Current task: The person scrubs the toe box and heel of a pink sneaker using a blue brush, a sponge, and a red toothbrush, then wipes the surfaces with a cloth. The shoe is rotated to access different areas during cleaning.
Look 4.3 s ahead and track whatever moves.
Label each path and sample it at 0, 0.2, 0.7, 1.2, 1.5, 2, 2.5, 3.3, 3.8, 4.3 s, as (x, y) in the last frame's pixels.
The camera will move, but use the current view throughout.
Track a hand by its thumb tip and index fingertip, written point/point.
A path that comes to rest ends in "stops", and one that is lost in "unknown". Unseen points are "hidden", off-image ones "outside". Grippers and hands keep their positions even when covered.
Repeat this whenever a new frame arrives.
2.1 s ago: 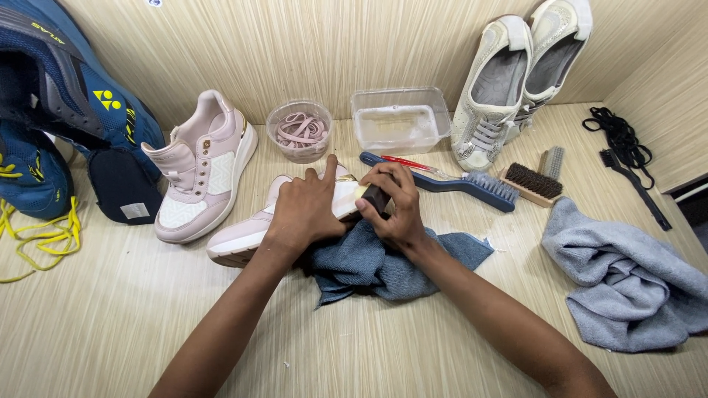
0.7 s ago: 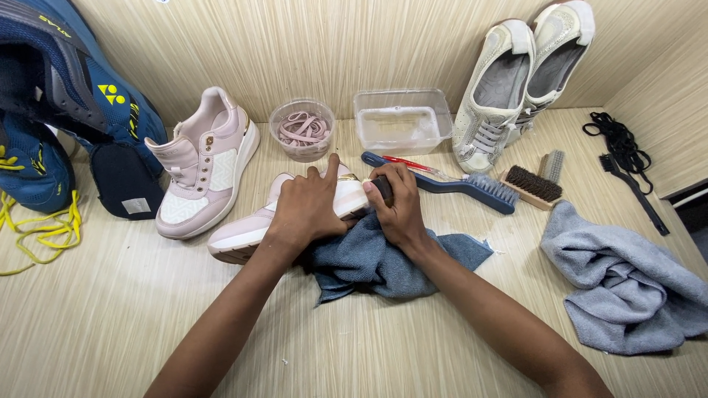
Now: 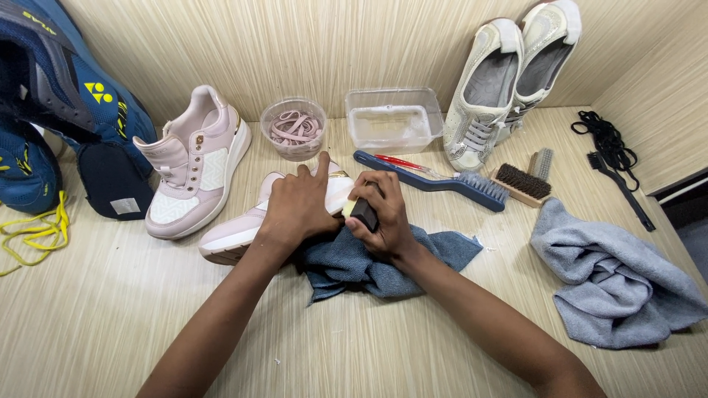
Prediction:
yellow-bristled block brush: (361, 212) (375, 191) (361, 196) (355, 207) (351, 199) (338, 214) (352, 201) (360, 202) (347, 233) (402, 198)
left hand: (335, 219)/(324, 156) (339, 222)/(326, 158) (339, 224)/(329, 160) (339, 224)/(329, 160) (342, 225)/(329, 159) (339, 222)/(326, 159) (342, 222)/(326, 158) (339, 223)/(327, 159) (348, 222)/(325, 159) (356, 225)/(320, 161)
right hand: (345, 218)/(352, 197) (359, 191)/(363, 187) (361, 193)/(363, 189) (362, 203)/(361, 197) (361, 196)/(364, 192) (354, 211)/(361, 199) (362, 196)/(365, 190) (362, 199)/(363, 191) (342, 248)/(342, 221) (433, 171)/(421, 170)

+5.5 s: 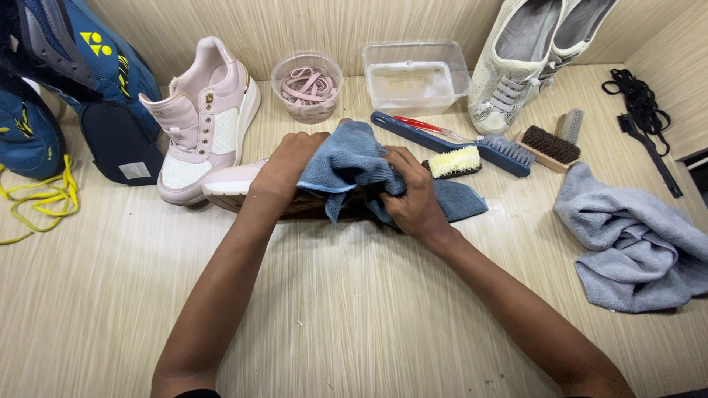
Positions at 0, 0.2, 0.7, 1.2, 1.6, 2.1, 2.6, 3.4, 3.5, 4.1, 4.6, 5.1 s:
pink and white sneaker: (282, 185) (284, 172) (301, 167) (298, 168) (311, 163) (330, 154) (330, 160) (328, 204) (332, 189) (333, 181) (331, 187) (331, 196)
dark blue cloth: (371, 175) (419, 183) (461, 158) (423, 198) (442, 188) (435, 200) (424, 209) (431, 209) (412, 219) (407, 246) (413, 192) (443, 224)
left hand: (321, 174)/(329, 136) (334, 201)/(335, 119) (339, 201)/(361, 120) (339, 202)/(362, 118) (334, 203)/(361, 105) (343, 205)/(364, 96) (345, 202)/(378, 107) (359, 217)/(365, 163) (362, 210)/(363, 150) (347, 206)/(358, 141) (340, 208)/(358, 156) (357, 203)/(365, 161)
right hand: (378, 183)/(375, 167) (393, 195)/(401, 187) (486, 170)/(495, 146) (394, 205)/(382, 189) (433, 170)/(429, 151) (425, 208)/(429, 179) (392, 224)/(390, 198) (376, 226)/(384, 173) (381, 208)/(391, 165) (391, 256)/(397, 222) (408, 196)/(412, 163) (434, 158)/(432, 155)

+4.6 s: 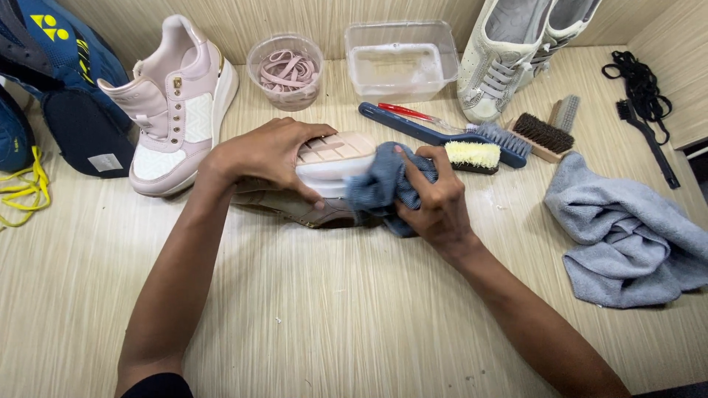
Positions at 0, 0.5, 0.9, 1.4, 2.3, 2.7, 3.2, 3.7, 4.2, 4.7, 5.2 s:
pink and white sneaker: (310, 180) (309, 189) (306, 187) (303, 192) (297, 192) (301, 195) (329, 183) (341, 183) stops
dark blue cloth: (393, 186) (429, 223) stops
red toothbrush: (417, 116) (417, 116) (417, 116) (419, 121) (414, 36) (404, 102) (442, 120) (466, 114) (467, 120) (460, 126) (446, 132)
left hand: (317, 203)/(339, 147) (334, 198)/(346, 153) (350, 195)/(337, 145) (360, 194)/(326, 155) (362, 185)/(314, 158) (360, 190)/(316, 155) (387, 175)/(341, 146) (400, 199)/(357, 147) (401, 205)/(360, 151) (404, 210)/(360, 157) (400, 205)/(356, 162)
right hand: (392, 189)/(395, 155) (414, 151)/(415, 146) (424, 126)/(422, 115) (424, 125)/(426, 111) (423, 35)/(438, 22) (458, 77)/(449, 82) (470, 96)/(464, 104) (493, 84)/(483, 88) (486, 92)/(476, 97) (479, 96)/(469, 102) (468, 99)/(458, 105)

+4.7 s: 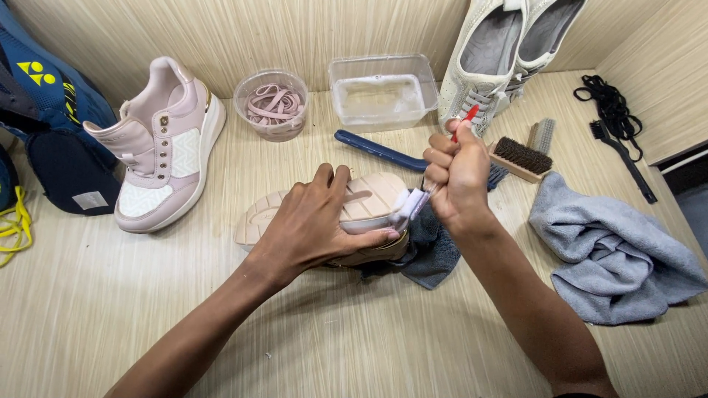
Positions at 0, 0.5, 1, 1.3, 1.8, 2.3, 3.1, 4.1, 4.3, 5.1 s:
pink and white sneaker: (329, 218) (327, 215) (329, 220) (329, 219) (327, 221) (323, 220) (320, 219) (316, 218) stops
red toothbrush: (441, 163) (426, 169) (423, 175) (423, 176) (425, 177) (424, 174) (420, 177) (434, 153) (423, 165) (413, 177)
left hand: (392, 240)/(347, 187) (388, 236)/(343, 192) (387, 239)/(342, 191) (387, 241)/(342, 193) (386, 253)/(340, 196) (383, 255)/(340, 195) (378, 254)/(336, 196) (377, 250)/(333, 194) (380, 257)/(338, 198) (376, 243)/(329, 192)
right hand: (460, 125)/(450, 132) (449, 128)/(440, 134) (440, 127)/(435, 134) (444, 129)/(436, 135) (442, 129)/(433, 135) (440, 130)/(431, 135) (436, 133)/(428, 137) (442, 125)/(435, 129) (437, 131)/(431, 135) (440, 133)/(428, 140)

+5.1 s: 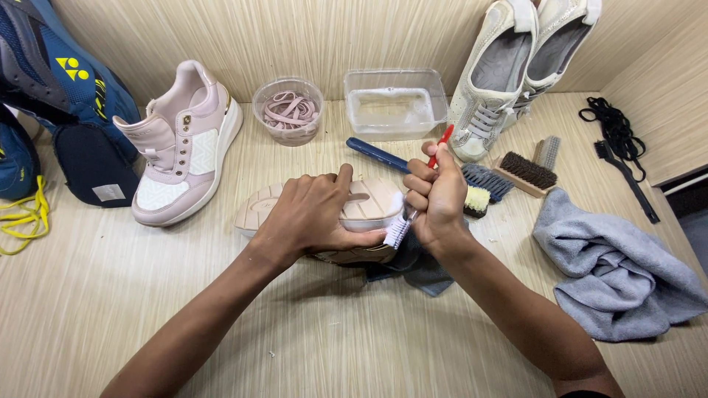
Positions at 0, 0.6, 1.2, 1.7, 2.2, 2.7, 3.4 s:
red toothbrush: (421, 185) (423, 176) (446, 160) (443, 160) (433, 168) (426, 175) (437, 173)
right hand: (449, 143)/(437, 149) (449, 139)/(438, 147) (468, 129)/(454, 134) (466, 127)/(454, 134) (462, 130)/(450, 136) (456, 134)/(443, 141) (463, 133)/(453, 142)

